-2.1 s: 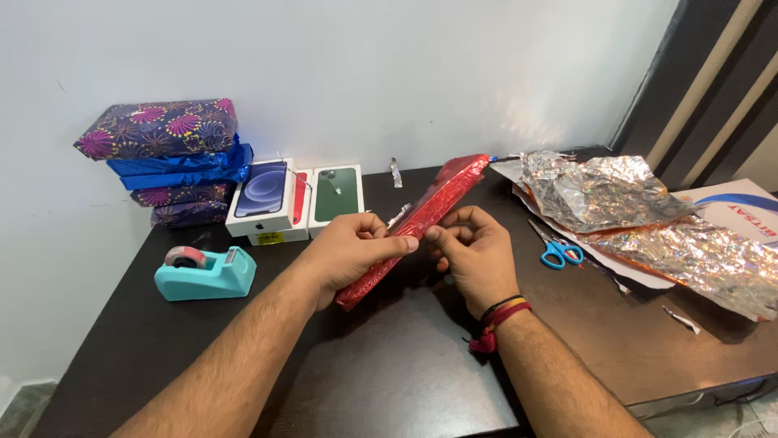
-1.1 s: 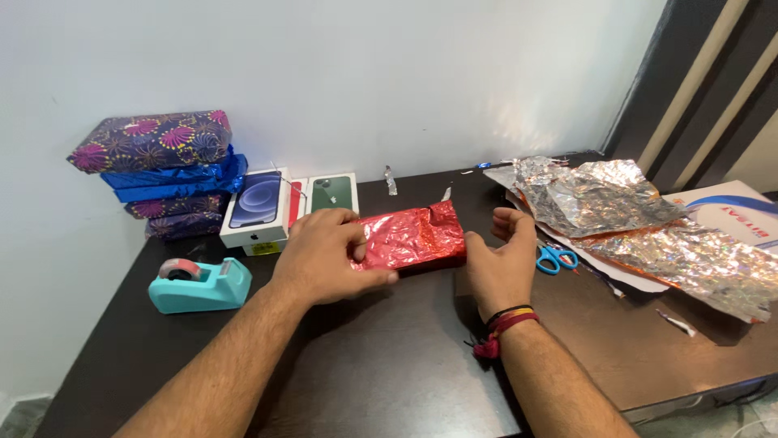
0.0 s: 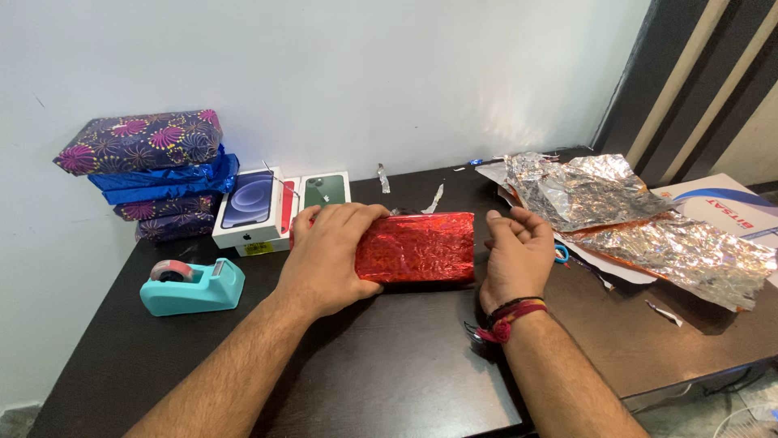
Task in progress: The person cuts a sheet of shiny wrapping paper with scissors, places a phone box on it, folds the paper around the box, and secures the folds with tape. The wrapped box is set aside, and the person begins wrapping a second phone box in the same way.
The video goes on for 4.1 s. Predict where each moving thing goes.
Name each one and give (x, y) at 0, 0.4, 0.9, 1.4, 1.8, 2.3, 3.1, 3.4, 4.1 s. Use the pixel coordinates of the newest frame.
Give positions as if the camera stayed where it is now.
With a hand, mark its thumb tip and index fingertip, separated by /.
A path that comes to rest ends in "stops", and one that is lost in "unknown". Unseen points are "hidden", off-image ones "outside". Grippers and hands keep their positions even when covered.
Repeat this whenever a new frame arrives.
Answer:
box wrapped in shiny red paper: (389, 248) (389, 253) (444, 262) (419, 278) (420, 277) (403, 265) (340, 232) (343, 239) (354, 243)
left hand: (378, 289)/(386, 210) (377, 296)/(383, 214) (435, 317)/(411, 220) (323, 268)/(348, 234) (336, 281)/(363, 244) (308, 253)/(322, 225) (336, 229)/(302, 195) (338, 233)/(291, 192) (351, 235)/(327, 192)
right hand: (493, 214)/(514, 209) (476, 219)/(497, 205) (484, 218)/(505, 205) (413, 259)/(415, 256) (402, 324)/(395, 276) (414, 307)/(369, 219) (370, 215)/(380, 163) (374, 214)/(388, 178) (386, 217)/(378, 185)

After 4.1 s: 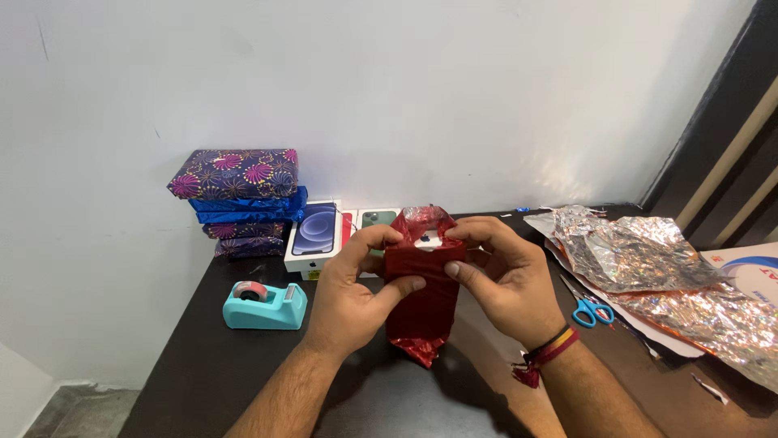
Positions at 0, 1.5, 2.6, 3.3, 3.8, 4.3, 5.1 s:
box wrapped in shiny red paper: (422, 290) (444, 295) (445, 297) (456, 258) (466, 293) (458, 296) (458, 296)
left hand: (421, 282)/(403, 241) (427, 256)/(425, 237) (441, 251)/(431, 253) (415, 280)/(419, 256) (321, 296)/(330, 287) (252, 267)/(258, 261) (262, 267)/(267, 271)
right hand: (452, 268)/(449, 239) (466, 250)/(453, 239) (464, 254)/(459, 249) (452, 275)/(448, 258) (406, 327)/(399, 316) (368, 314)/(373, 300) (284, 287)/(288, 285)

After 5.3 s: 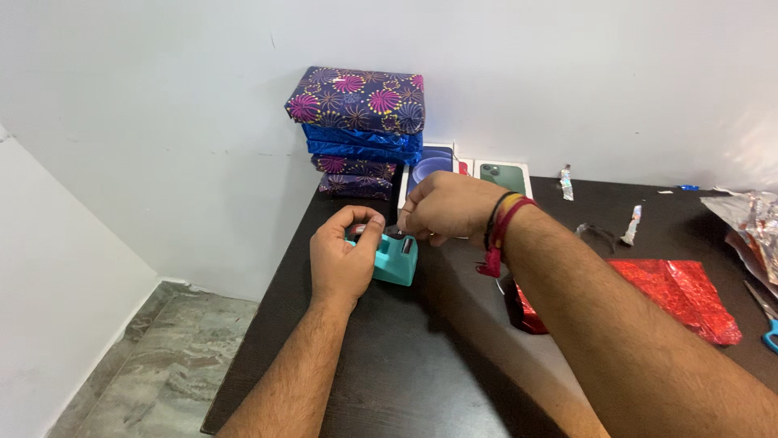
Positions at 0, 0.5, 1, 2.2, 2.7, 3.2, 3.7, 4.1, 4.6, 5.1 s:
box wrapped in shiny red paper: (638, 296) (638, 296) (638, 296) (571, 270) (561, 269) (561, 273) (565, 281) (570, 284) (580, 291) (579, 291)
piece of clear tape: (396, 231) (417, 251) hidden hidden hidden hidden hidden hidden hidden hidden
left hand: (379, 221)/(381, 224) (406, 239)/(392, 228) (397, 232)/(387, 222) (587, 245)/(580, 210) (556, 238)/(581, 221) (558, 225)/(578, 220) (563, 225)/(576, 216) (542, 222)/(577, 228) (599, 254)/(586, 242) (590, 239)/(580, 246)
right hand: (406, 228)/(411, 233) (428, 238)/(435, 222) (453, 235)/(457, 230) (702, 270)/(677, 169) (668, 226)/(665, 193) (635, 231)/(661, 182) (622, 224)/(693, 159) (636, 226)/(721, 156) (650, 275)/(735, 161) (639, 250)/(717, 186)

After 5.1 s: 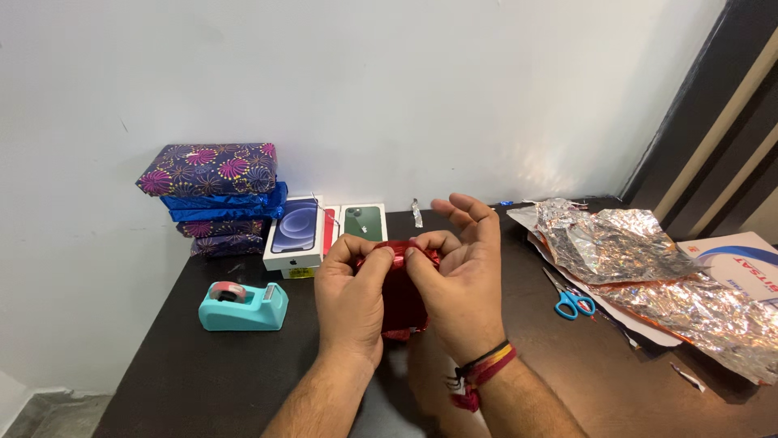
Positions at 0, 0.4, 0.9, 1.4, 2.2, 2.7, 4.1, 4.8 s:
box wrapped in shiny red paper: (401, 293) (403, 295) (405, 296) (405, 300) (407, 301) (405, 293) (443, 286) (458, 256)
piece of clear tape: hidden hidden (424, 246) (389, 258) (393, 262) hidden hidden hidden
left hand: (387, 250)/(379, 257) (383, 250)/(381, 244) (379, 257)/(390, 263) (379, 264)/(386, 253) (381, 265)/(385, 253) (379, 253)/(399, 251) (385, 292)/(391, 274) (431, 276)/(440, 234)
right hand: (412, 251)/(451, 196) (420, 256)/(473, 199) (432, 229)/(418, 196) (399, 268)/(372, 227) (397, 274)/(396, 260) (459, 283)/(417, 249) (474, 306)/(478, 267) (454, 271)/(460, 220)

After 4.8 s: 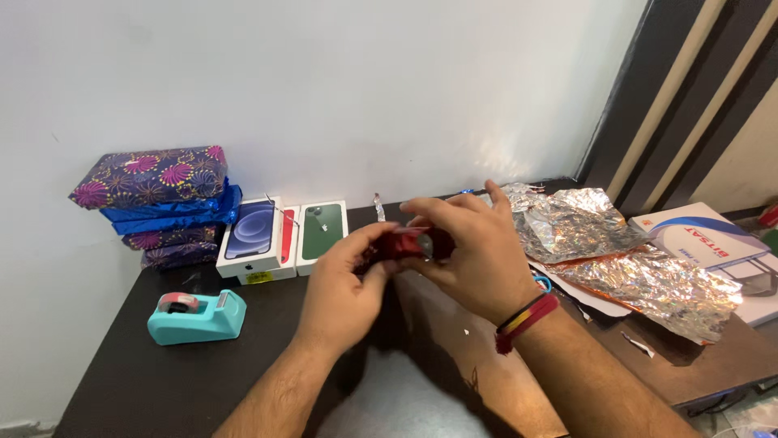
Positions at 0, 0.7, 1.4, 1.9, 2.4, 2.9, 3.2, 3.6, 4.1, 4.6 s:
box wrapped in shiny red paper: (411, 246) (382, 252) (376, 252) (385, 246) (384, 245) (380, 251) (379, 247) stops
left hand: (387, 268)/(393, 226) (354, 255)/(364, 231) (366, 261)/(369, 229) (355, 246)/(362, 213) (342, 230)/(360, 210) (353, 214)/(363, 206) (351, 211)/(359, 202) (355, 210)/(364, 191) (354, 211)/(358, 193) (352, 215)/(368, 208)
right hand: (408, 261)/(408, 210) (425, 224)/(400, 209) (371, 260)/(372, 227) (447, 170)/(433, 163) (419, 214)/(391, 200) (407, 209)/(392, 205) (416, 203)/(390, 198) (398, 202)/(387, 186) (387, 242)/(387, 218) (389, 206)/(388, 216)

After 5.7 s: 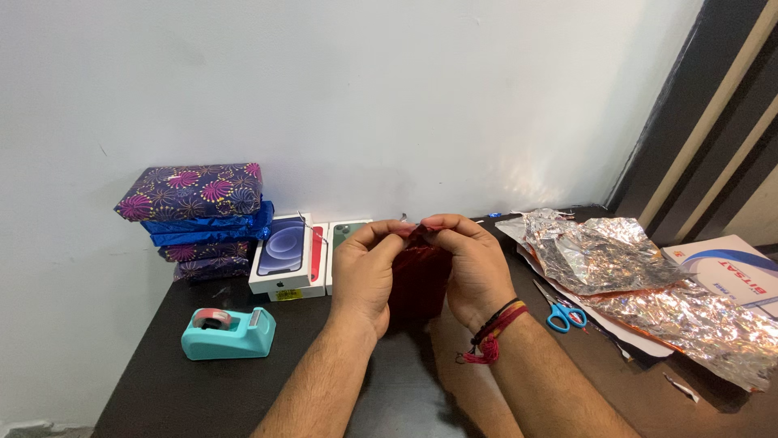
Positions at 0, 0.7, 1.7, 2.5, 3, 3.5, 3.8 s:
box wrapped in shiny red paper: (419, 274) (419, 270) (421, 304) (381, 346) (371, 347) (367, 350) (375, 345)
left hand: (401, 236)/(408, 228) (412, 238)/(404, 246) (375, 278)/(355, 282) (345, 338)/(333, 331) (334, 336)/(342, 326) (337, 353)/(342, 332) (346, 346)/(347, 326)
right hand: (432, 232)/(428, 223) (430, 242)/(425, 232) (390, 269)/(400, 274) (410, 390)/(382, 323) (352, 384)/(336, 331) (345, 387)/(337, 334) (358, 372)/(349, 326)

